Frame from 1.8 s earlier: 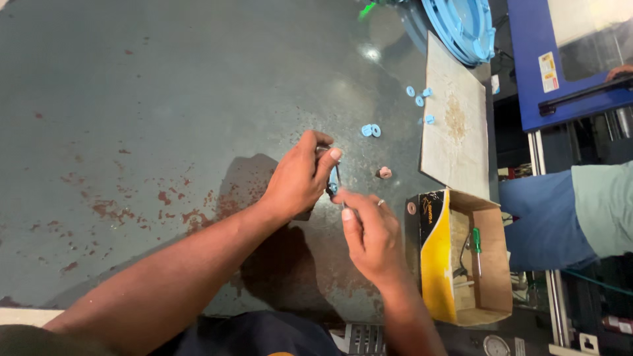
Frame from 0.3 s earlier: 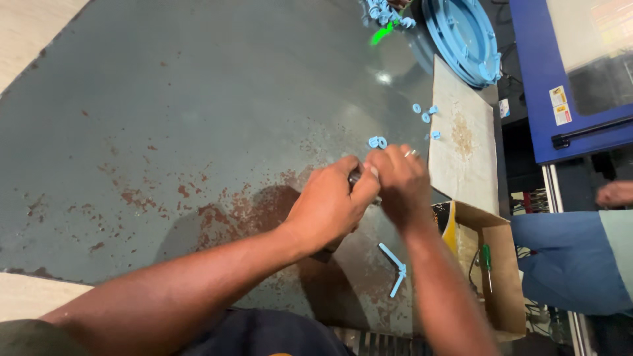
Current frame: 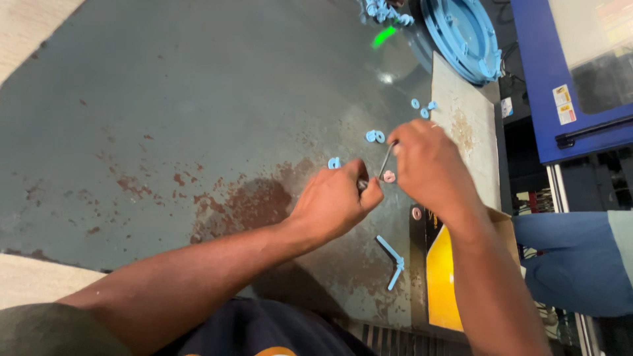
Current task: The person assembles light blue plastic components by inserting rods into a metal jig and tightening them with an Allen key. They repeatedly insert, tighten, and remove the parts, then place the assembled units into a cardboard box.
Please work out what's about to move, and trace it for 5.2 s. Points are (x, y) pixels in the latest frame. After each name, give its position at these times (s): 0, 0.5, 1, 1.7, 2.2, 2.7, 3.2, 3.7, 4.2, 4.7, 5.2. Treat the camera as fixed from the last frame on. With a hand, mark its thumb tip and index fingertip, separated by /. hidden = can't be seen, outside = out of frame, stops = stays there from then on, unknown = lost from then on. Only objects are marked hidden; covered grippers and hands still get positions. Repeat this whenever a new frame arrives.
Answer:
slotted metal jig: (333, 224) (351, 201) (368, 178) (353, 170) (353, 243) (332, 216) (327, 212) (332, 211) (327, 224) (332, 225) (324, 231)
Allen key: (386, 160) (388, 222) (363, 224) (400, 172) (381, 191) (365, 206) (379, 195) (393, 183) (407, 170) (416, 155) (400, 163)
threaded metal pin: hidden hidden hidden hidden hidden (383, 179) (375, 171) (385, 170) (384, 182) (384, 194) (378, 198)
left hand: (376, 183)/(359, 184) (385, 171)/(370, 170) (393, 174)/(376, 171) (372, 169)/(355, 175) (421, 187)/(398, 181) (396, 159)/(377, 159) (389, 152)/(366, 152) (391, 151)/(373, 154) (391, 161)/(369, 157) (394, 178)/(374, 178) (386, 181)/(365, 181)
right hand: (397, 145)/(393, 140) (398, 254)/(394, 245) (352, 256)/(346, 262) (431, 166)/(428, 165) (372, 191)/(370, 180) (356, 259)/(355, 260) (404, 257)/(393, 257) (437, 235)/(427, 223) (463, 187)/(450, 189) (464, 155)/(455, 148) (437, 158)/(428, 148)

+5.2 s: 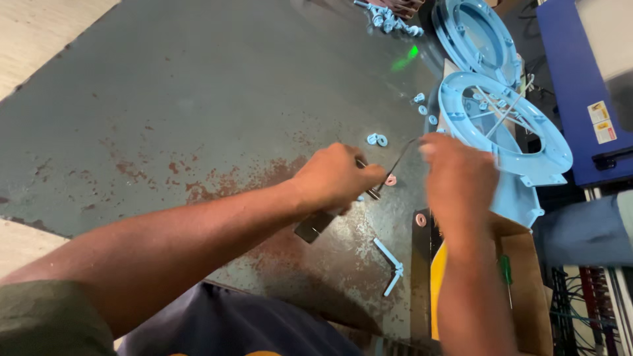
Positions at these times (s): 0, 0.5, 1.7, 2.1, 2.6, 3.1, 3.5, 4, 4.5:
slotted metal jig: (318, 222) (312, 225) (310, 239) (312, 209) (307, 206) (270, 169) (263, 174) (324, 197) (381, 261)
Allen key: (398, 162) (384, 179) (398, 193) (343, 203) (337, 204) (332, 206) (335, 222) stops
threaded metal pin: (373, 194) (367, 202) hidden (357, 174) (319, 192) (280, 211) (281, 221) (468, 259) hidden
left hand: (376, 173)/(360, 177) (371, 183)/(354, 190) (369, 194)/(356, 187) (352, 154)/(345, 157) (351, 148)/(342, 150) (293, 114)/(289, 130) (290, 133)/(285, 138) (361, 179)/(355, 168) (416, 204)/(409, 221)
right hand: (430, 154)/(421, 144) (420, 164)/(408, 155) (408, 166)/(396, 158) (329, 227)/(337, 217) (360, 261)/(346, 254) (328, 238)/(327, 225) (294, 238)/(295, 239) (471, 259)/(473, 249) (416, 262)/(432, 240)

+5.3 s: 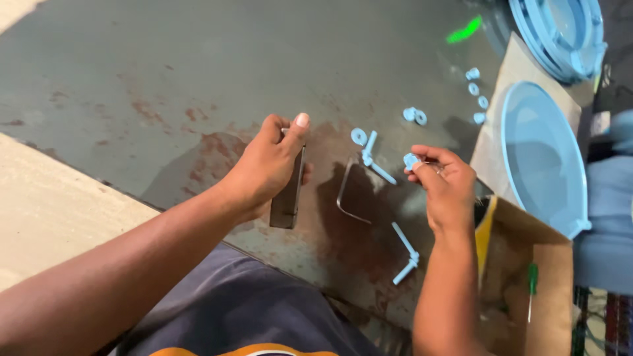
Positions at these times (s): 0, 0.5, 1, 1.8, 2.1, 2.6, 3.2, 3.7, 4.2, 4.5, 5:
slotted metal jig: (289, 183) hidden hidden (285, 182) (300, 184) (292, 154) stops
light blue plastic nut: (411, 161) (409, 105) (405, 42) stops
branched light blue plastic sprue: (624, 118) (624, 118) (624, 118) (624, 118) (624, 118) (505, 176) (520, 203) (479, 222) (419, 270) (408, 294) (399, 280)
light blue plastic washer: hidden hidden hidden (484, 183) (484, 183) hidden hidden (480, 220) (426, 271) (410, 298) (410, 278)
light blue plastic washer: hidden hidden hidden (512, 201) (512, 201) (500, 200) (568, 167) (507, 227) (456, 269) (443, 307) (437, 286)
light blue L-shaped hinge bolt: (412, 256) hidden hidden (420, 239) (432, 262) (439, 256) stops
light blue L-shaped hinge bolt: hidden hidden hidden hidden hidden hidden hidden hidden (338, 258) (321, 267) (318, 275)
left hand: (303, 118)/(302, 137) (311, 130)/(298, 118) (306, 150)/(307, 134) (295, 159)/(313, 126) (319, 149)/(340, 131) (458, 197)/(443, 164) (534, 187)/(534, 175) (448, 200)/(466, 187) (407, 254)/(410, 237) (396, 292)/(389, 269) (387, 281)/(382, 258)

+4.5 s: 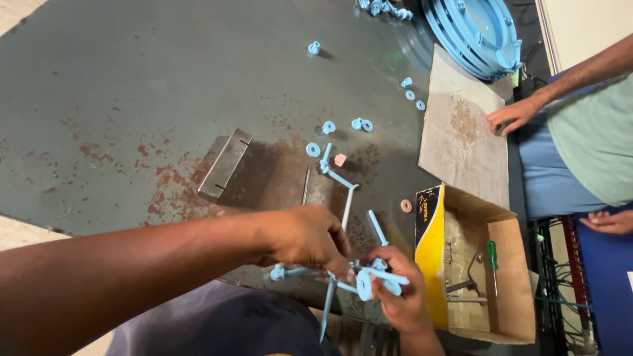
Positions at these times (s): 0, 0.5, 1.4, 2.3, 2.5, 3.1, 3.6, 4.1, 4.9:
branched light blue plastic sprue: (338, 269) (334, 265) (330, 287) (328, 269) (333, 283) (330, 292) (338, 268) (333, 248) (320, 247)
light blue plastic washer: (364, 285) (366, 267) (367, 264) (338, 238) (364, 274) (362, 253) (370, 239) (366, 224) (343, 220)
light blue plastic washer: (392, 285) (389, 269) (384, 258) (368, 237) (387, 273) (382, 262) (391, 243) (384, 226) (364, 250)
light blue L-shaped hinge bolt: (279, 272) (280, 282) hidden hidden hidden hidden (285, 256) (276, 242) hidden
light blue L-shaped hinge bolt: hidden (359, 310) (349, 345) (366, 316) (363, 321) (356, 334) (372, 298) (368, 277) (322, 300)
left hand: (347, 279)/(343, 261) (340, 273)/(337, 254) (334, 277)/(347, 263) (335, 257)/(332, 246) (342, 261)/(336, 269) (305, 279)/(330, 264) (301, 182)/(305, 175) (374, 214)/(356, 202) (337, 228)/(339, 227)
right hand: (370, 274)/(368, 263) (372, 257)/(363, 255) (364, 260)/(355, 266) (368, 277)/(359, 280) (348, 286)/(353, 265) (359, 266)/(355, 270) (357, 258)/(341, 223) (362, 240)/(390, 211) (358, 252)/(360, 246)

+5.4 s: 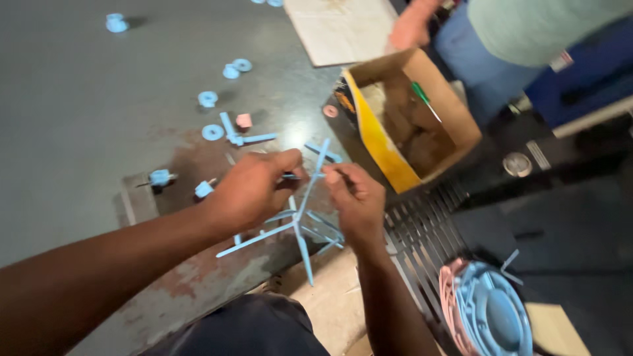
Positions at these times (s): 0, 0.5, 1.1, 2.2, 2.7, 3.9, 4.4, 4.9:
branched light blue plastic sprue: (298, 222) (287, 242) (273, 250) (295, 215) (293, 208) (299, 190) (301, 174) (322, 184)
light blue plastic washer: (290, 177) (285, 203) (246, 231) (127, 173) stops
light blue plastic washer: (327, 188) (328, 199) (324, 211) hidden (174, 147) stops
light blue L-shaped hinge bolt: hidden hidden hidden hidden (244, 267) hidden hidden (233, 118)
light blue L-shaped hinge bolt: (322, 250) (327, 256) (320, 258) (334, 236) hidden hidden (321, 171) (316, 173)
left hand: (296, 189)/(298, 175) (303, 211)/(303, 201) (287, 238)/(266, 224) (298, 233)/(285, 206) (288, 214)/(276, 210) (275, 206)/(283, 209) (295, 215)/(279, 215) (283, 182)/(271, 176)
right hand: (332, 174)/(331, 172) (319, 211)/(321, 196) (316, 194)/(299, 198) (316, 209)/(303, 161) (324, 192)/(317, 186) (324, 172)/(315, 169) (320, 196)/(315, 158) (317, 176)/(315, 178)

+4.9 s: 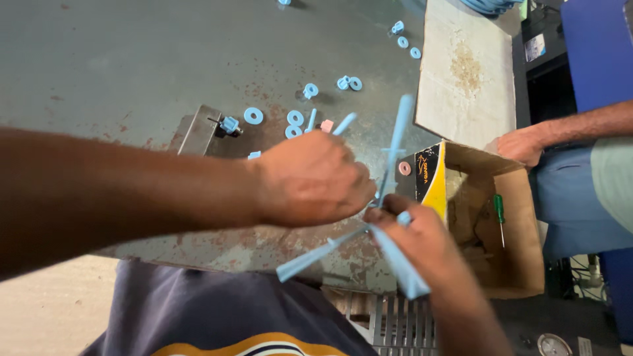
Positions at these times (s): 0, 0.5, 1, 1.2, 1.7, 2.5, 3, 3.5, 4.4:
branched light blue plastic sprue: (376, 222) (392, 245) (501, 287) (422, 225) (330, 147) outside outside hidden hidden
light blue L-shaped hinge bolt: (385, 189) (385, 189) (385, 189) (385, 189) (385, 189) (385, 189) (385, 189) (385, 189) (380, 169)
light blue L-shaped hinge bolt: (342, 126) (309, 153) (276, 179) (267, 166) (249, 137) (249, 137) (249, 137) (249, 137) (302, 191)
light blue L-shaped hinge bolt: (386, 208) (383, 205) hidden hidden hidden (287, 172) (287, 172) (287, 172) (376, 188)
left hand: (349, 198)/(342, 188) (378, 224)/(350, 212) (279, 194)/(319, 194) (305, 161)/(302, 147) (315, 165)/(310, 161) (420, 270)/(393, 256) (368, 281)/(349, 272) (391, 221)/(369, 208) (277, 190)/(279, 184)
right hand: (374, 215)/(369, 216) (399, 238)/(387, 246) (486, 261)/(470, 268) (444, 221)/(426, 226) (364, 166)/(360, 141) outside outside outside (387, 205)/(389, 186)

